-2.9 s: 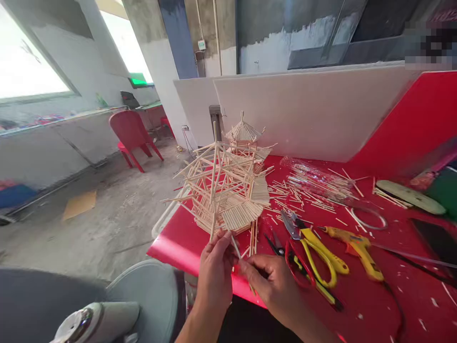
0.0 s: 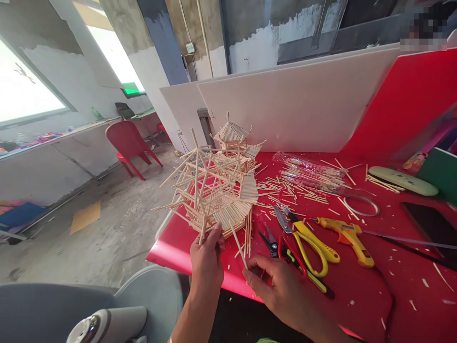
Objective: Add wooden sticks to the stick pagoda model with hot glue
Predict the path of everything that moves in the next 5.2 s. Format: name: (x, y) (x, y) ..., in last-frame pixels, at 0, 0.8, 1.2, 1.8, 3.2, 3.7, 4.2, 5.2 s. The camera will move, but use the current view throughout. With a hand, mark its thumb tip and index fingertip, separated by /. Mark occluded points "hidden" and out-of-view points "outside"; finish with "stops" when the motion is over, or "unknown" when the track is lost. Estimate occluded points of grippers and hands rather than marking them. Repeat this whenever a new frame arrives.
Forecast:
thin wooden stick: (241, 253) (241, 236) (239, 235) (239, 235) (244, 238) (243, 238) (332, 238) (274, 240)
right hand: (246, 270)/(249, 280) (226, 231)/(225, 243) (226, 230)/(229, 244) (227, 230)/(230, 244) (230, 231)/(228, 243) (230, 233)/(227, 241) (340, 250)/(334, 243) (356, 240)/(363, 244)

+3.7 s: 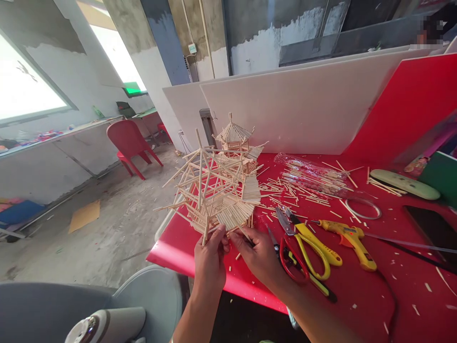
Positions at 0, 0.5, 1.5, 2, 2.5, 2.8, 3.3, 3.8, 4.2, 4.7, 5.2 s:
thin wooden stick: (246, 239) (334, 241) (276, 242) (276, 242) hidden hidden hidden hidden hidden hidden hidden
yellow hot glue gun: (349, 237) (349, 237) (348, 236) (356, 234) (252, 218) (230, 213) (211, 222) (187, 235) (185, 236) (188, 233) (193, 231)
left hand: (226, 225)/(222, 233) (230, 229)/(224, 230) (228, 229)/(225, 230) (226, 231)/(225, 233) (226, 231)/(227, 235) (226, 232)/(226, 234) (225, 231)/(226, 235) (221, 233)/(225, 241) stops
right hand: (232, 235)/(228, 242) (342, 253)/(335, 246) (357, 243)/(365, 247) (362, 239)/(361, 240) (255, 226)/(272, 217) (249, 217)/(259, 208) (248, 219)/(242, 202) (242, 222)/(238, 205) (242, 222)/(236, 204) (243, 219)/(238, 202) (245, 220)/(239, 203)

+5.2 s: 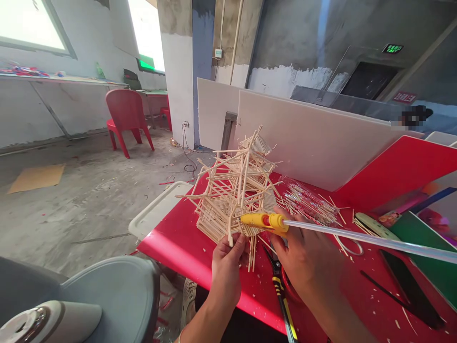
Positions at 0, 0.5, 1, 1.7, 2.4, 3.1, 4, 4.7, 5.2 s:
yellow hot glue gun: (271, 223) (271, 224) (283, 233) (285, 234) (308, 238) (319, 239) (315, 238) (324, 241) (369, 255)
left hand: (247, 234)/(244, 241) (246, 234)/(244, 241) (248, 234)/(244, 241) (250, 233)/(245, 238) (251, 232)/(246, 238) (250, 224)/(242, 232) (252, 225)/(243, 230) (249, 223)/(243, 234) (274, 257)/(266, 264)
right hand: (275, 227)/(276, 209) (273, 227)/(276, 208) (283, 236)/(286, 216) (282, 236)/(283, 218) (292, 242)/(300, 225) (301, 245)/(309, 225) (299, 246)/(305, 229) (304, 248)/(309, 239) (356, 265)/(352, 266)

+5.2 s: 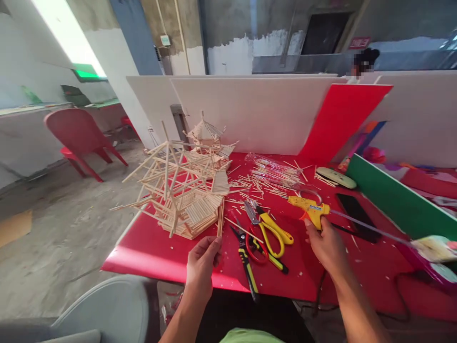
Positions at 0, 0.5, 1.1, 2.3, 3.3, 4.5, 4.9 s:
thin wooden stick: (244, 230) (244, 230) (258, 246) (228, 249) (207, 263) (202, 254) (203, 253)
yellow hot glue gun: (312, 209) (314, 221) (308, 228) stops
left hand: (224, 239)/(221, 247) (235, 243)/(233, 253) (241, 253)/(251, 241) (225, 270)/(228, 282) (196, 248)/(194, 258) (191, 229)/(192, 240) (194, 228)/(195, 236)
right hand: (307, 220)/(308, 221) (314, 222)/(315, 220) (274, 249)/(271, 249) (234, 227)/(235, 229) (233, 281)/(234, 292) (205, 264)/(214, 282) (206, 264)/(215, 281)

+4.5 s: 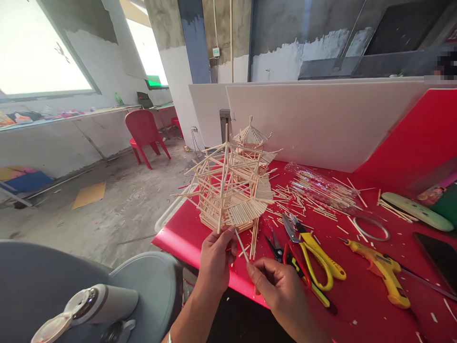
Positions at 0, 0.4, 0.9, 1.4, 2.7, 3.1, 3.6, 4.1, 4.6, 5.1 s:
thin wooden stick: (245, 253) (246, 254) (245, 253) (245, 253) (268, 273) (265, 271) (275, 273) (271, 272) (262, 267) (269, 266)
black and yellow cutting pliers: (281, 260) (281, 260) (281, 260) (281, 260) (281, 260) (281, 260) (281, 260) (284, 269) (314, 288) (308, 287)
yellow-handled shears: (312, 249) (312, 249) (312, 249) (312, 249) (317, 239) (323, 236) stops
left hand: (236, 227)/(234, 237) (239, 227)/(237, 233) (240, 228)/(237, 229) (241, 228)/(237, 229) (272, 254)/(269, 258) (268, 252)/(265, 256) (279, 256)/(276, 259) (277, 255)/(273, 259) (269, 252)/(267, 255) (280, 253)/(277, 257)
right hand: (248, 264)/(253, 286) (249, 265)/(254, 285) (249, 266)/(252, 285) (247, 265)/(250, 284) (309, 256)/(311, 243) (280, 286)/(290, 252) (300, 260)/(306, 249) (285, 271)/(297, 244) (329, 315)/(301, 282) (332, 335)/(300, 265)

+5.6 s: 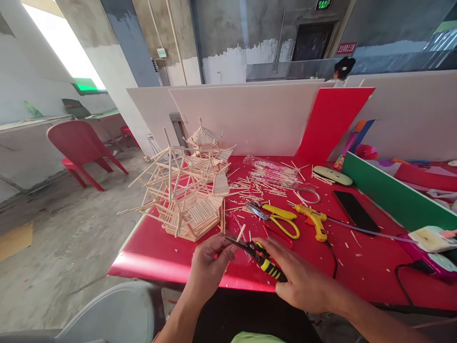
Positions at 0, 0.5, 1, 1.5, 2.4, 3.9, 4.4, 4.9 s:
thin wooden stick: (235, 244) (238, 243) (238, 245) (237, 243) (232, 224) (198, 239) (190, 226) (190, 223)
black and yellow cutting pliers: (264, 259) (264, 259) (263, 260) (261, 260) (269, 262) (241, 244) stops
left hand: (237, 245)/(239, 254) (238, 247)/(242, 255) (237, 249)/(233, 268) (235, 246)/(233, 262) (238, 227)/(235, 224) (196, 240)/(201, 245) (187, 228)/(189, 229) (189, 221)/(189, 222)
right hand: (283, 282)/(257, 241) (279, 280)/(260, 241) (279, 281)/(256, 242) (279, 284)/(255, 241) (286, 296)/(265, 276) (208, 245)/(193, 244) (198, 230)/(187, 227) (194, 231)/(189, 224)

